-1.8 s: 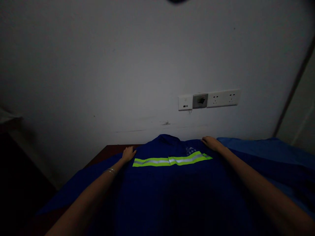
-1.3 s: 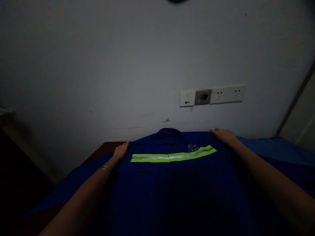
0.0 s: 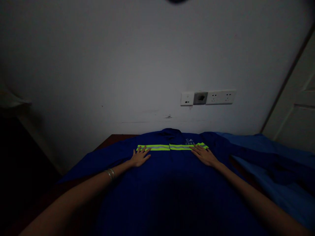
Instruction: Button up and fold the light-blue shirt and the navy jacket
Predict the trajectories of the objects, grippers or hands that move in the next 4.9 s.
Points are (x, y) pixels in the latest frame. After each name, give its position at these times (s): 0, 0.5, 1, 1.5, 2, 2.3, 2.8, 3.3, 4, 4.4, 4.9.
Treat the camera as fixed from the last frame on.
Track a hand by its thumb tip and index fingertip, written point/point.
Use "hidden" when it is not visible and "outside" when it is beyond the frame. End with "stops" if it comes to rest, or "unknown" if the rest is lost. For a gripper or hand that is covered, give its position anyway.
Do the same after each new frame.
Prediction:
navy jacket with reflective stripe: (171, 178) (171, 178) (171, 178) (170, 174) (169, 167) (169, 167) (169, 167) (171, 165) stops

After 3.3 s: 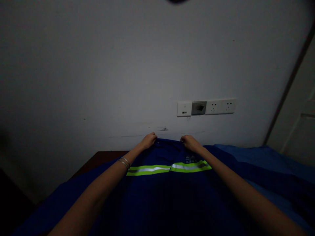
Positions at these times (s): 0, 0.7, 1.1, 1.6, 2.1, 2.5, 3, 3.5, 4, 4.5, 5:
navy jacket with reflective stripe: (170, 195) (169, 195) (170, 196) (170, 196) (169, 199) (170, 198) (169, 198) (170, 199) (170, 201) stops
left hand: (155, 139)/(158, 140) (157, 135)/(158, 137) (155, 134)/(157, 136) (156, 131)/(157, 133) (155, 133)/(157, 135) (155, 133)/(157, 134) (153, 133)/(155, 134) (156, 137)/(158, 138) (158, 142)/(158, 143) (172, 138)/(166, 131) (160, 153)/(158, 145)
right hand: (186, 143)/(181, 142) (174, 149)/(172, 148) (166, 155)/(166, 150) (154, 163)/(153, 161) (159, 153)/(158, 151) (150, 155)/(152, 151) (157, 160)/(156, 156) (176, 144)/(175, 141) (173, 147)/(171, 142) (174, 139)/(173, 139) (175, 140)/(174, 138)

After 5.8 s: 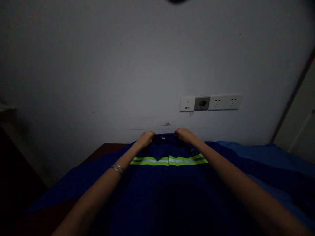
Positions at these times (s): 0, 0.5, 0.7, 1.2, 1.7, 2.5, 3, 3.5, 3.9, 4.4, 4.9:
left hand: (152, 137)/(155, 138) (171, 149)/(172, 147) (178, 152)/(176, 150) (178, 145)/(179, 150) (184, 150)/(181, 150) (156, 137)/(156, 136) (157, 132)/(158, 135) (160, 137)/(157, 137) (165, 151)/(163, 145) (162, 152)/(164, 152) (160, 150)/(162, 151)
right hand: (176, 136)/(176, 136) (178, 135)/(177, 135) (177, 133)/(176, 134) (181, 130)/(179, 129) (180, 127)/(179, 128) (181, 131)/(178, 128) (180, 132)/(179, 132) (178, 134)/(178, 135) (174, 138)/(177, 138) (173, 147)/(174, 147) (172, 155)/(173, 149)

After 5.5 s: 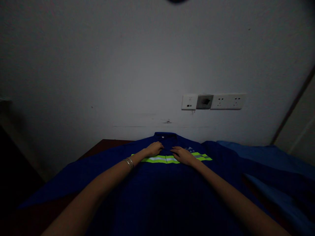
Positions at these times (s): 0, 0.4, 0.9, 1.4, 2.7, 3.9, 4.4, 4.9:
left hand: (161, 150)/(164, 150) (157, 147)/(160, 148) (156, 145)/(157, 143) (160, 149)/(158, 145) (153, 124)/(154, 125) unknown
right hand: (173, 154)/(170, 151) (175, 153)/(171, 150) (169, 153)/(168, 152) (171, 155)/(167, 151) (179, 128)/(178, 127) (178, 132)/(180, 132) (172, 146)/(170, 145) (177, 151)/(173, 152)

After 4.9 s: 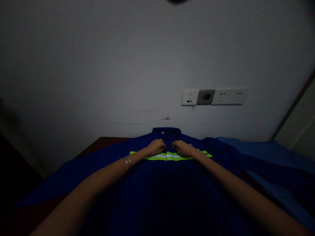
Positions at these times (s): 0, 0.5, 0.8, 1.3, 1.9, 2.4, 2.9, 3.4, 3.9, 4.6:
left hand: (162, 149)/(165, 150) (156, 155)/(157, 157) (153, 147)/(157, 147) (159, 140)/(155, 139) (155, 135)/(157, 139) (158, 141)/(161, 141) (156, 142)/(161, 141) (154, 137)/(158, 138) (159, 140)/(160, 138) (158, 152)/(162, 150)
right hand: (177, 148)/(172, 149) (175, 149)/(171, 148) (171, 154)/(165, 151) (165, 154)/(163, 154) (163, 153)/(164, 154) (167, 150)/(166, 152) (164, 151)/(165, 152) (163, 150)/(165, 152) (166, 152)/(165, 147) (175, 150)/(174, 150)

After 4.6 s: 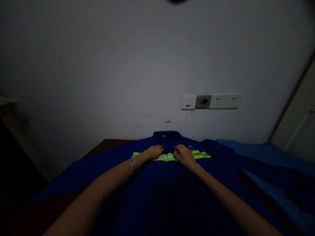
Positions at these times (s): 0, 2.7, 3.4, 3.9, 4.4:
navy jacket with reflective stripe: (168, 186) (160, 185) (161, 177) (162, 180) (158, 183)
left hand: (160, 153)/(163, 152) (53, 196)/(49, 200) (54, 193)/(50, 202) (58, 181)/(61, 182) (62, 159)/(60, 164)
right hand: (176, 151)/(174, 151) (97, 166)/(95, 167) (104, 155)/(102, 156) (105, 151)/(104, 152) (66, 168)/(70, 162)

